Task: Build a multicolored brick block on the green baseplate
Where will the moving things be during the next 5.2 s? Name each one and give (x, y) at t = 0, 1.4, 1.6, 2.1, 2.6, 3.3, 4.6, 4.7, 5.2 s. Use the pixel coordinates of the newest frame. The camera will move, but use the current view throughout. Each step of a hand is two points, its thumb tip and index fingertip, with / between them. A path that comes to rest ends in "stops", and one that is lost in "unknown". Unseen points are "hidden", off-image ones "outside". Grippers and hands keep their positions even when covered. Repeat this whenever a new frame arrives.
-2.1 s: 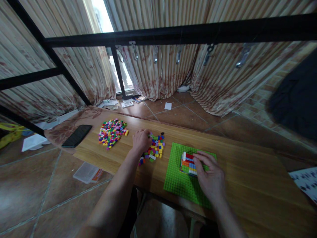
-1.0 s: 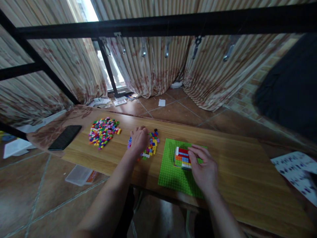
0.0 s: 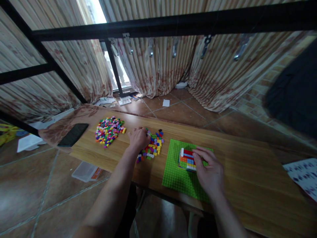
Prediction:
white brick: hidden (187, 156) (186, 156) (183, 154) (181, 155) (133, 131) (189, 156) (193, 153) (184, 150)
left hand: (149, 136)/(147, 134) (193, 161)/(190, 159) (193, 162)/(188, 160) (191, 160)/(184, 156) (188, 159)/(183, 157) (136, 130)/(135, 128) (182, 155)/(184, 153) (178, 152)/(181, 148) (178, 157)/(187, 144)
right hand: (196, 154)/(192, 152) (190, 159)/(189, 154) (188, 158)/(187, 156) (188, 156)/(187, 155) (187, 155)/(187, 154) (158, 158)/(155, 160) (194, 159)/(191, 155) (196, 156)/(195, 154) (186, 155)/(184, 154)

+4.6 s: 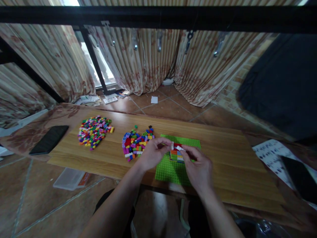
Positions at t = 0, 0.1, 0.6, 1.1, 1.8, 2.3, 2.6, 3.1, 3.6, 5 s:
white brick: (179, 148) (182, 146) (174, 144) stops
left hand: (172, 148)/(174, 146) (168, 146)/(171, 142) (169, 151)/(176, 138) (172, 151)/(176, 137) (173, 150)/(177, 135) (173, 150)/(177, 136) (172, 150)/(176, 136) (144, 136)/(146, 128) (120, 141)/(125, 139) (131, 143)/(133, 140)
right hand: (183, 150)/(180, 147) (185, 148)/(184, 146) (176, 148)/(174, 147) (178, 147)/(175, 145) (177, 148)/(174, 144) (177, 148)/(174, 145) (178, 148)/(175, 143) (187, 145)/(184, 142) stops

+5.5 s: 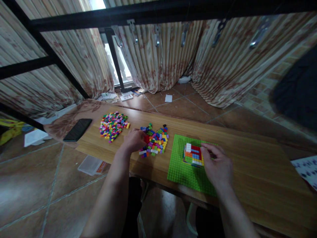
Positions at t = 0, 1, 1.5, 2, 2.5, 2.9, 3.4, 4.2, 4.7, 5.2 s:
red brick: (147, 139) (193, 146) (199, 150) (199, 147) (194, 146) (194, 146) (194, 146) hidden hidden hidden
red brick: hidden hidden (192, 149) (178, 140) hidden hidden hidden (183, 140) stops
left hand: (145, 144)/(146, 139) (195, 153)/(196, 149) (195, 149)/(195, 150) (184, 144)/(185, 142) (187, 145)/(187, 145) (188, 146)/(189, 146) (188, 146)/(188, 146) (192, 142)/(190, 144) stops
right hand: (204, 148)/(200, 146) (194, 155)/(193, 142) (196, 154)/(195, 144) (196, 150)/(196, 142) (197, 150)/(195, 141) (194, 149)/(193, 141) (197, 148)/(192, 140) (197, 148)/(194, 135) stops

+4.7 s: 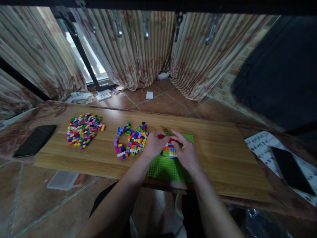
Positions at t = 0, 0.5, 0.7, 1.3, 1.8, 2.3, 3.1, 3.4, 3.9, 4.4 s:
red brick: (160, 136) (162, 137) (160, 136) (158, 134) (172, 135) (191, 132) (197, 133) (194, 147) (188, 147) hidden
lime green brick: hidden hidden hidden hidden hidden hidden hidden (161, 130) (173, 139) (173, 144)
left hand: (169, 137)/(169, 140) (169, 138)/(169, 140) (167, 136)/(167, 139) (157, 122)/(165, 129) (160, 125)/(169, 128) (130, 132)/(132, 129) (137, 126)/(138, 127) (160, 128)/(158, 136) (174, 135)/(175, 136) (164, 132)/(164, 131)
right hand: (173, 142)/(170, 130) (172, 142)/(170, 131) (171, 143)/(171, 132) (168, 142)/(166, 135) (172, 138)/(171, 134) (191, 135)/(191, 132) (199, 134)/(197, 130) (193, 133)/(191, 138) (174, 143)/(172, 138) (175, 146)/(174, 142)

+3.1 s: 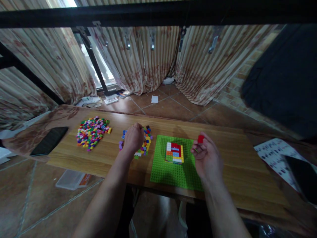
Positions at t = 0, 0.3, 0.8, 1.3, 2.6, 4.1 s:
red brick: (201, 139) (198, 153) (191, 152) hidden hidden (195, 147)
lime green brick: hidden (165, 134) (176, 144) (177, 149) (175, 150) (175, 150)
left hand: (142, 130)/(143, 131) (164, 132)/(162, 141) (178, 139)/(178, 141) (167, 137)/(168, 136) (173, 147)/(175, 143) unknown
right hand: (203, 139)/(201, 135) (197, 138)/(195, 144) (177, 148)/(176, 142) (179, 151)/(178, 147) (179, 149)/(179, 151) (194, 148)/(195, 143)

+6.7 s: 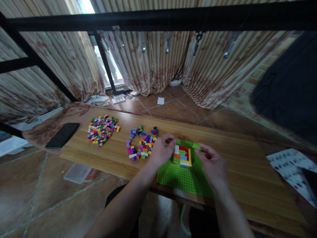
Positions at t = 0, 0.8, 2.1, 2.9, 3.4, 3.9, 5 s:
red brick: (208, 155) hidden hidden (203, 153) (200, 150) (189, 154) (189, 153)
lime green brick: (196, 146) (188, 149) (187, 149) (184, 157) (184, 157) hidden hidden
left hand: (175, 141)/(177, 140) (181, 144)/(186, 142) (186, 148)/(187, 141) (183, 138)/(182, 138) (181, 140)/(182, 140) (182, 143)/(183, 142) (183, 146)/(184, 143)
right hand: (195, 149)/(196, 144) (189, 152)/(187, 146) (189, 149)/(188, 147) (203, 151)/(204, 146) (195, 152)/(196, 148) (192, 156)/(189, 153) (195, 150)/(193, 150)

